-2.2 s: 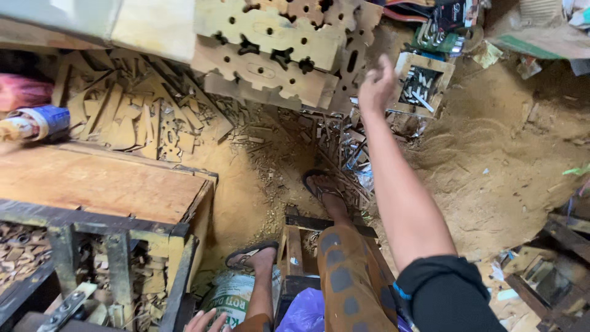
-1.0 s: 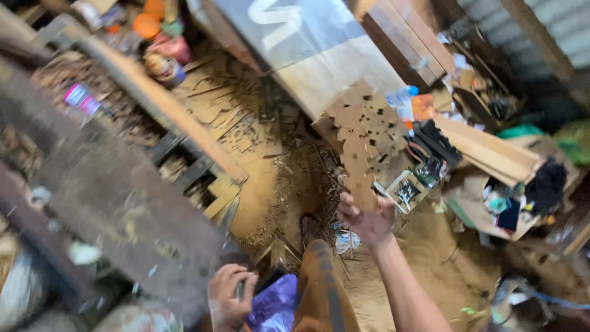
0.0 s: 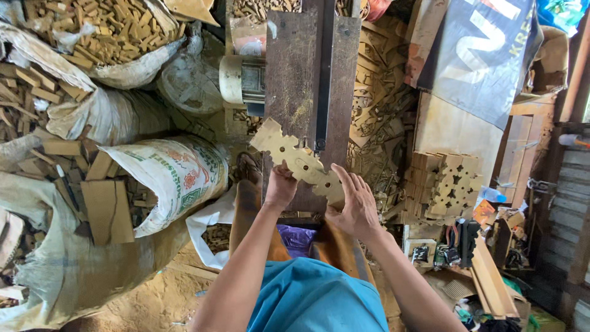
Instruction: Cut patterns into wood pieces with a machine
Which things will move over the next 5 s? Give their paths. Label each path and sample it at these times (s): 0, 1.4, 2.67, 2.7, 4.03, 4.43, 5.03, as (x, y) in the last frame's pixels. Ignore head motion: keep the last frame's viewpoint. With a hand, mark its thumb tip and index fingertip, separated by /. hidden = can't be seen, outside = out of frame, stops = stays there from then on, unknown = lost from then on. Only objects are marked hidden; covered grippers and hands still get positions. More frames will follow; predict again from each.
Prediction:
patterned wooden slat with drilled holes: (301, 163) (308, 161) (302, 152) (306, 154) (307, 133) stops
left hand: (295, 178)/(298, 177) (384, 120)/(368, 113) (373, 113)/(370, 94) (368, 105)/(369, 87) (256, 163)/(260, 161) (247, 157)/(249, 158) (255, 168)/(256, 164)
right hand: (332, 213)/(333, 164) (313, 173)/(326, 144) (320, 152)/(322, 147) (321, 153)/(324, 147) (305, 144)/(317, 132) (305, 143)/(310, 123) (306, 145)/(311, 118)

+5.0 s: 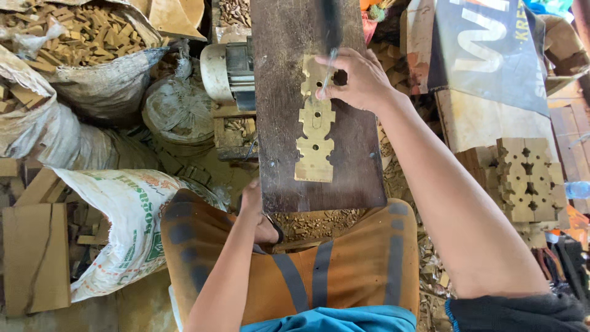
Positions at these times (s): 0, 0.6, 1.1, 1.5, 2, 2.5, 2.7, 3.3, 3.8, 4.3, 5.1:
patterned wooden slat with drilled holes: (316, 118) (310, 117) (309, 116) (310, 114) (310, 116) (312, 115) (311, 114) (312, 112) (311, 110) stops
left hand: (256, 181)/(257, 182) (296, 180)/(290, 156) (298, 178)/(290, 157) (300, 177)/(293, 155) (310, 178)/(299, 157) (322, 175)/(311, 159) (322, 174)/(312, 159) (323, 173)/(315, 157) (323, 170)/(314, 153) (328, 172)/(314, 153) (348, 162)/(329, 150)
right hand: (316, 94)/(316, 58) (318, 91)/(332, 60) (319, 90)/(331, 60) (319, 88)/(326, 56) (315, 91)/(323, 65) (312, 91)/(310, 60) (309, 90)/(308, 57) (309, 90)/(312, 67) (306, 87)/(306, 52) (299, 84)/(307, 45) (295, 83)/(298, 42)

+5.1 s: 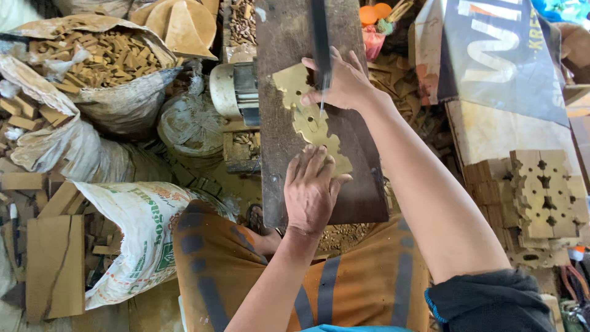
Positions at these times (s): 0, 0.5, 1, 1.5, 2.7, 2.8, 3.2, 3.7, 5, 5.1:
patterned wooden slat with drilled holes: (311, 123) (310, 120) (308, 122) (307, 123) (304, 130) (304, 131) (304, 133) (307, 134) (313, 137) (314, 137)
left hand: (351, 175)/(332, 163) (354, 167)/(339, 158) (271, 118)/(285, 105) (265, 117)/(275, 106) (256, 158)/(264, 142) (251, 165)/(261, 147) (255, 168)/(264, 157) (270, 186)/(274, 173) (312, 199)/(310, 185) (317, 200)/(311, 183)
right hand: (299, 99)/(302, 59) (340, 136)/(339, 136) (323, 169)/(338, 146) (342, 167)/(340, 138) (354, 140)/(341, 118) (353, 139)/(340, 117) (346, 133)/(337, 114) (332, 110)/(325, 103) (319, 102)/(312, 95) (317, 101)/(311, 95)

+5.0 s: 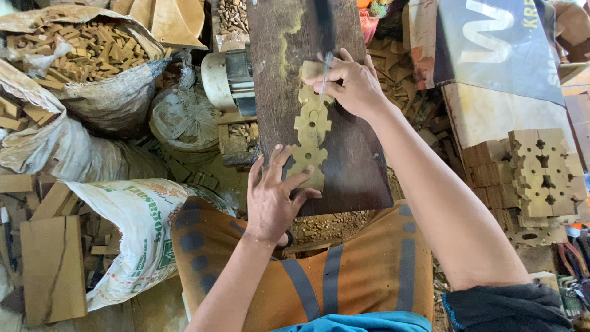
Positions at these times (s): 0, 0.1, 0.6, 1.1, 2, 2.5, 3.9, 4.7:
patterned wooden slat with drilled holes: (313, 124) (313, 124) (315, 122) (315, 121) (314, 116) (313, 114) (312, 108) (311, 108)
left hand: (314, 189)/(312, 174) (320, 189)/(313, 172) (331, 186)/(321, 169) (330, 184)/(323, 167) (328, 179)/(323, 162) (329, 177)/(321, 160) (340, 169)/(327, 155) (357, 163)/(337, 146)
right hand: (317, 88)/(309, 81) (315, 87)/(308, 81) (311, 83)/(304, 79) (310, 81)/(303, 78) (310, 74)/(303, 73) (308, 73)/(303, 68) (303, 84)/(294, 71) (331, 68)/(324, 74)

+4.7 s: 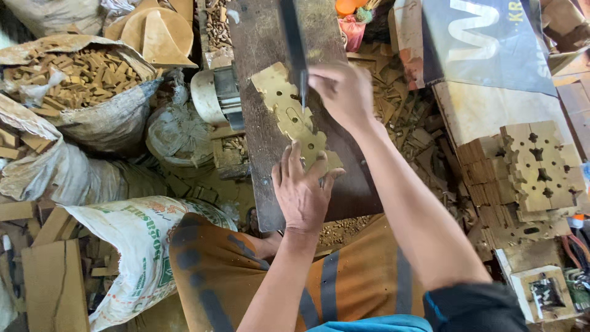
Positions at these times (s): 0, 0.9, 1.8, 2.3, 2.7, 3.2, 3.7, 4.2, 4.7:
patterned wooden slat with drilled holes: (295, 121) (292, 122) (290, 128) (290, 130) (292, 134) (294, 135) (297, 135) stops
left hand: (344, 171)/(323, 156) (254, 123)/(263, 107) (227, 146)/(253, 137) (232, 157)/(247, 143) (248, 180)/(255, 172) (271, 193)/(268, 179) (287, 197)/(283, 187) (306, 195)/(300, 188) (320, 193)/(311, 186)
right hand: (312, 80)/(306, 87) (318, 169)/(324, 145) (339, 146)/(330, 128) (338, 134)/(326, 118) (337, 121)/(315, 106) (317, 108)/(306, 100) (311, 105)/(298, 99) (306, 103)/(289, 95) (304, 98)/(285, 99)

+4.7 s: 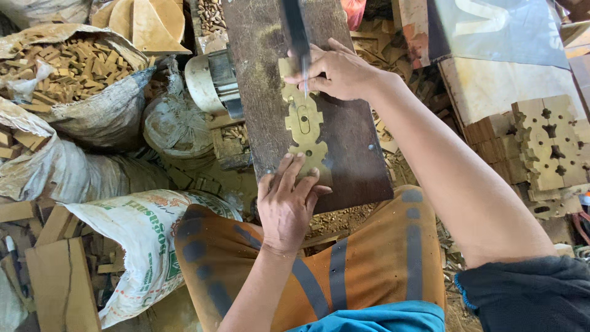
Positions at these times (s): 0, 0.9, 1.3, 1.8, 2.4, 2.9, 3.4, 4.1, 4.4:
left hand: (327, 183)/(318, 175) (320, 180)/(317, 169) (325, 176)/(317, 168) (324, 173)/(317, 166) (327, 180)/(313, 169) (316, 177)/(310, 171) (319, 172)/(309, 167) (276, 182)/(270, 186) (264, 182)/(266, 191)
right hand: (306, 81)/(286, 83) (305, 79)/(284, 79) (302, 82)/(285, 79) (300, 80)/(288, 79) (299, 83)/(301, 80) (300, 85)/(291, 78) (295, 83)/(283, 73) (290, 90)/(287, 64) (288, 87)/(286, 50)

